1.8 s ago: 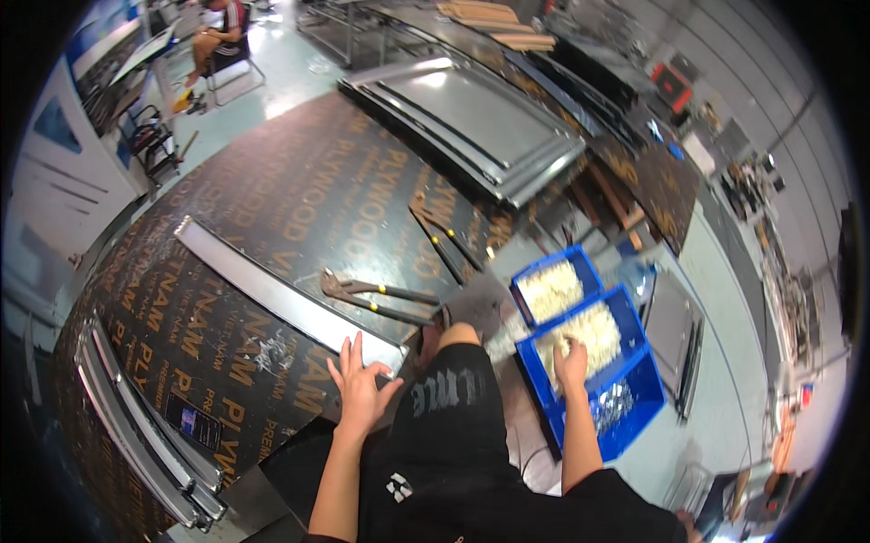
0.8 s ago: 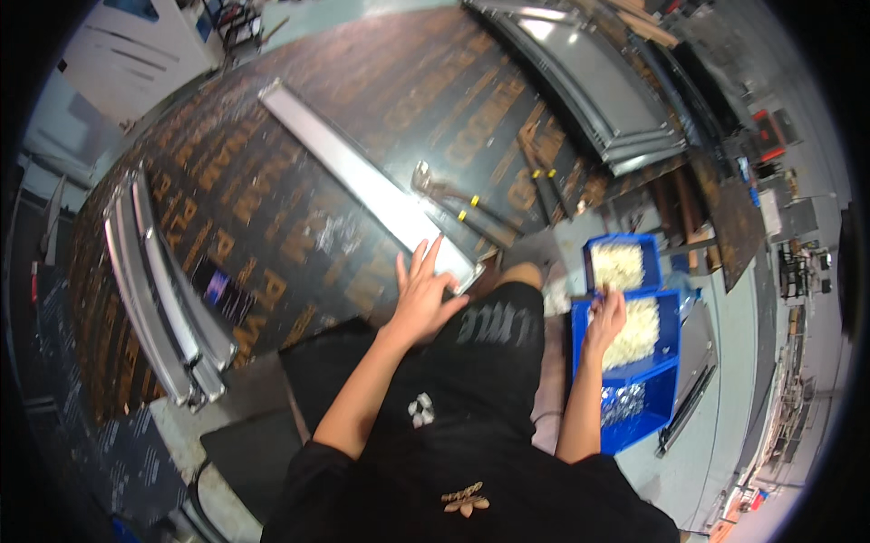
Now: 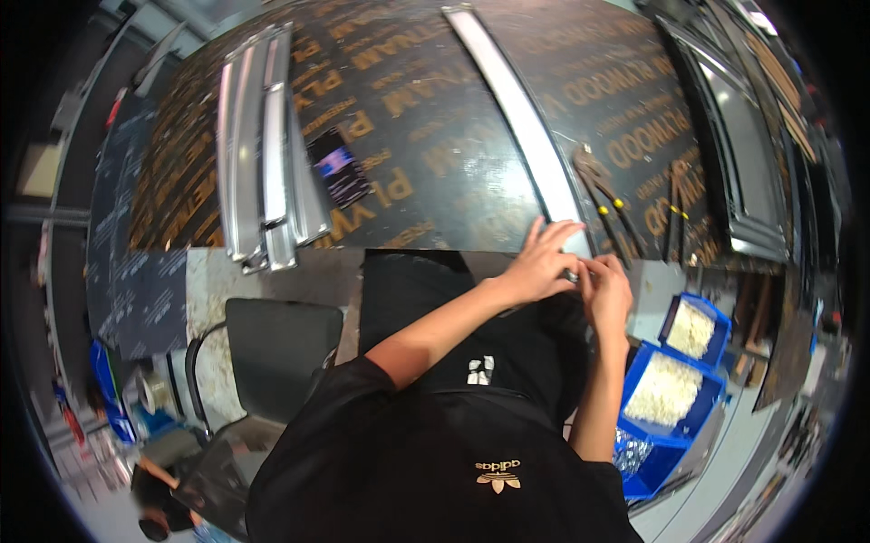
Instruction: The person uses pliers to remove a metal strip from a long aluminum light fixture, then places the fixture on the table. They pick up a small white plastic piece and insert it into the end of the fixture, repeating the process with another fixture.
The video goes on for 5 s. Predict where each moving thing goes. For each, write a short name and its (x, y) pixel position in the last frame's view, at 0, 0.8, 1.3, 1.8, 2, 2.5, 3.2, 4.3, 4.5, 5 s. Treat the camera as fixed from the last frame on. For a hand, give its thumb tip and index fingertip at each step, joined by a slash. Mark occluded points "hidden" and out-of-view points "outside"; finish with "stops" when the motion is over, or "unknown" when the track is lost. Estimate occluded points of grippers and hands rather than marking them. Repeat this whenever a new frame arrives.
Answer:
long metal channel with holes in its end: (530, 129) (528, 121) (531, 128) (534, 129) (535, 126) (541, 146) (538, 147) (529, 127) (531, 125) (541, 143)
small white plastic piece: hidden hidden hidden hidden hidden hidden hidden hidden (699, 396) (571, 285)
left hand: (571, 286)/(570, 271) (572, 284)/(572, 261) (555, 267)/(564, 259) (555, 266)/(566, 255) (556, 262)/(565, 256) (568, 282)/(567, 269) (565, 281)/(565, 266) (574, 293)/(572, 280) (575, 284)/(573, 272) (562, 285)/(569, 273)
right hand: (584, 265)/(585, 262) (574, 280)/(585, 271) (561, 284)/(575, 273) (563, 281)/(571, 274) (562, 281)/(569, 270) (698, 384)/(700, 382) (663, 394)/(673, 394) (669, 462)/(672, 460) (697, 399)/(701, 397) (580, 295)/(580, 291)

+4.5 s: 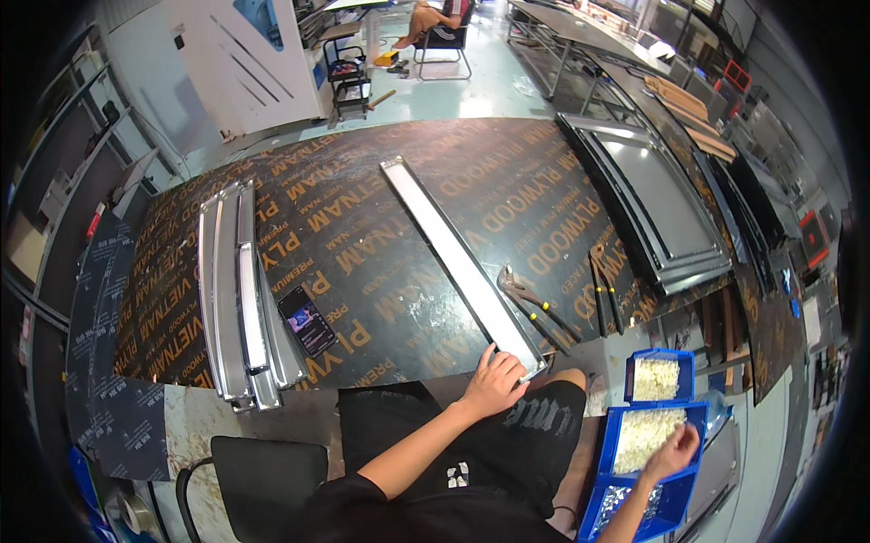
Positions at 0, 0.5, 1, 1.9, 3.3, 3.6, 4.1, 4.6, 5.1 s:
long metal channel with holes in its end: (459, 262) (470, 276) (471, 282) (473, 285) (474, 282) (469, 277) (465, 271) (451, 272) (449, 271)
black and yellow groove-joint pliers: (536, 307) (536, 307) (536, 307) (536, 307) (536, 307) (536, 307) (571, 336) (584, 418) (580, 410)
small white plastic piece: (681, 426) (522, 385) (519, 385) (523, 382) hidden hidden hidden hidden hidden
left hand: (526, 384)/(522, 374) (515, 387)/(518, 376) (510, 384)/(518, 376) (519, 380)/(524, 374) (525, 390)/(523, 376) (525, 389)/(522, 377) (525, 385)/(525, 375) (545, 366)/(545, 354) (545, 366)/(543, 348)
right hand: (679, 430)/(683, 426) (532, 391)/(532, 387) (521, 392)/(525, 387) (524, 389)/(529, 385) (543, 379)/(548, 384) (546, 320)/(559, 300) (575, 325)/(566, 321) (569, 411)/(570, 405) (568, 405)/(564, 409)

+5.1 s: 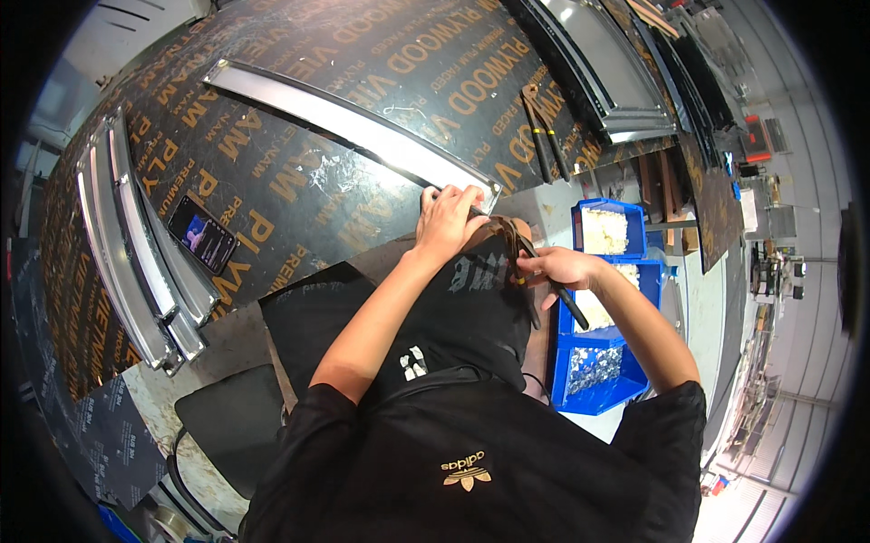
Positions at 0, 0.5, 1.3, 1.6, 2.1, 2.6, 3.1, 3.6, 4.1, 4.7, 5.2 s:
long metal channel with holes in its end: (353, 125) (353, 124) (356, 123) (354, 126) (341, 112) (354, 123) (360, 126) (382, 110) (336, 91) (310, 163) (291, 148)
black and yellow groove-joint pliers: (533, 267) (532, 265) (528, 257) (529, 257) (530, 256) (530, 259) (537, 276) (513, 279) stops
left hand: (486, 220)/(480, 199) (483, 220)/(479, 199) (481, 220)/(477, 203) (482, 221)/(476, 206) (488, 222)/(483, 208) (470, 219)/(474, 206) (479, 233)/(480, 208) (499, 208)/(505, 185) (467, 197)/(426, 142) (430, 289)/(423, 268) (392, 270)/(387, 261)
right hand: (519, 263)/(514, 267) (516, 249)/(517, 263) (506, 234)/(506, 257) (505, 231)/(509, 259) (512, 225)/(516, 256) (503, 230)/(507, 259) (536, 259)/(514, 248) (522, 256)/(506, 251) (519, 251)/(506, 250) stops

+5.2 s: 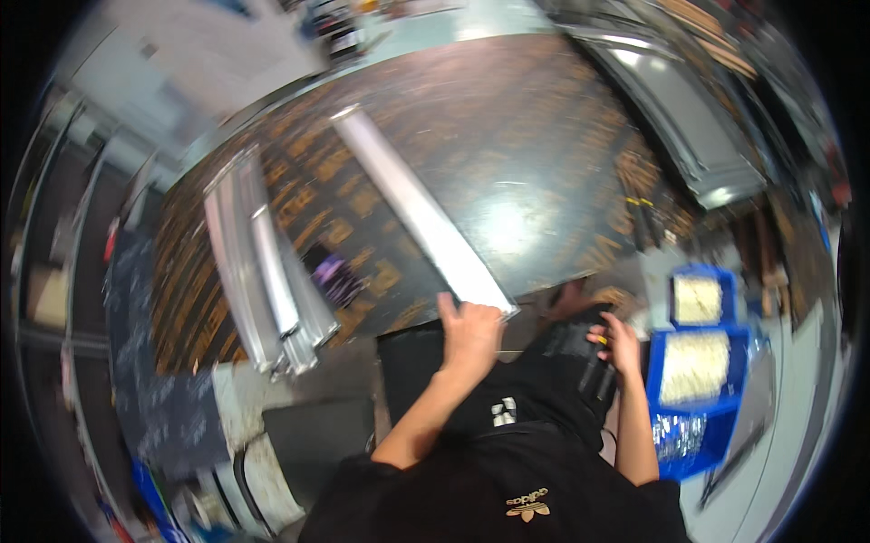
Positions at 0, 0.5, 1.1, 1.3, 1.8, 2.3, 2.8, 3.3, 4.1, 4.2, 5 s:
long metal channel with holes in its end: (419, 210) (419, 204) (419, 204) (419, 204) (422, 206) (405, 166) (398, 149) (433, 194) (414, 192) stops
black and yellow groove-joint pliers: (605, 346) (604, 342) (566, 209) (565, 214) (566, 207) stops
long metal channel with dark printed film: (248, 266) (248, 266) (248, 266) (248, 266) (248, 266) (248, 266) (248, 266) (248, 266) (248, 266) (244, 247) (216, 220)
left hand: (499, 327)/(496, 318) (510, 331)/(505, 317) (520, 341)/(514, 341) (523, 328)/(518, 327) (485, 309)/(475, 300) (447, 233)/(423, 206) (418, 201)/(392, 170) (490, 285)/(476, 270) (287, 299)/(239, 294) (287, 312)/(241, 306) (251, 346)/(279, 289)
right hand: (612, 315)/(604, 316) (616, 312)/(601, 316) (538, 202)/(547, 187) (543, 216)/(555, 200) (547, 225)/(556, 210) (551, 223)/(555, 211) stops

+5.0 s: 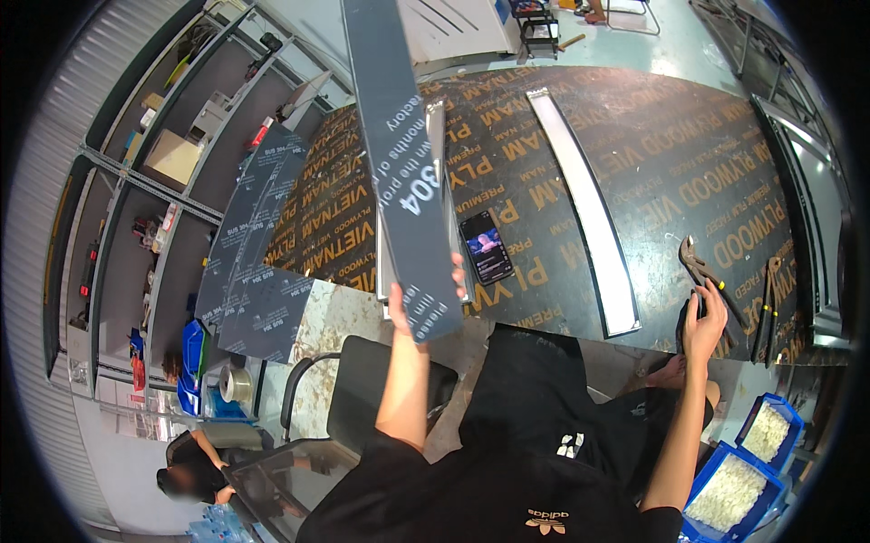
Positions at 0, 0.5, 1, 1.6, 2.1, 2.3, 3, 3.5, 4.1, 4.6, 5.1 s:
long metal channel with dark printed film: (401, 156) (503, 117) (594, 159) (598, 184) (580, 247) (568, 247) (591, 244) (342, 177) (357, 220) (364, 222) (364, 222)
long silver metal channel: (408, 200) (408, 200) (408, 200) (408, 200) (408, 200) (408, 200) (408, 200) (408, 200) (408, 200) (363, 218) (369, 215)
left hand: (385, 283)/(434, 243) (466, 307)/(523, 258) (567, 306)/(519, 248) (582, 324)/(552, 260) (553, 283)/(571, 264) (531, 255)/(569, 261) (599, 312)/(563, 278) (384, 243)/(340, 228) (377, 266)/(346, 258) (423, 268)/(375, 258) (384, 256)/(365, 256)

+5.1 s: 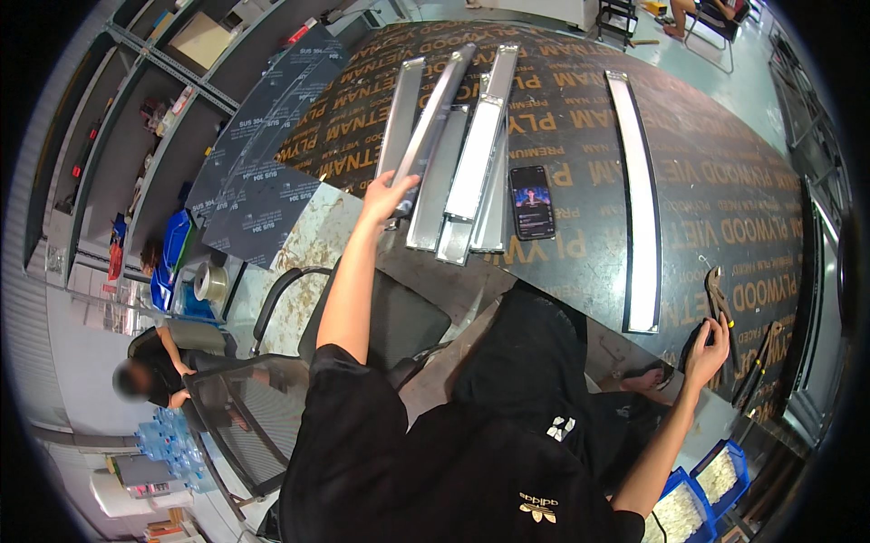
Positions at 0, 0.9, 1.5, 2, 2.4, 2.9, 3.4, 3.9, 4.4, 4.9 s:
long metal channel with holes in its end: (642, 197) (642, 197) (642, 197) (642, 197) (642, 197) (671, 135) (582, 231) (633, 235) (659, 235) (659, 235)
long silver metal channel: (430, 129) (383, 143) stops
short silver metal channel: (438, 181) (438, 181) (441, 169) (486, 154) (545, 137) (628, 168) (622, 187) (647, 201) (637, 207) (621, 194)
short silver metal channel: (474, 157) (474, 157) (474, 157) (516, 150) (575, 137) (657, 173) (659, 190) (683, 207) stops
long silver metal channel: (477, 149) (477, 149) (477, 149) (519, 149) (578, 142) (658, 176) (660, 186) (683, 204) stops
left hand: (417, 179)/(393, 174) (401, 195)/(358, 178) (448, 237)/(408, 199) (499, 230)/(457, 185) (567, 217)/(512, 170) (636, 255)/(593, 197) (622, 268)/(590, 206) (657, 299)/(625, 237) (627, 252)/(624, 235) (595, 237)/(595, 217)

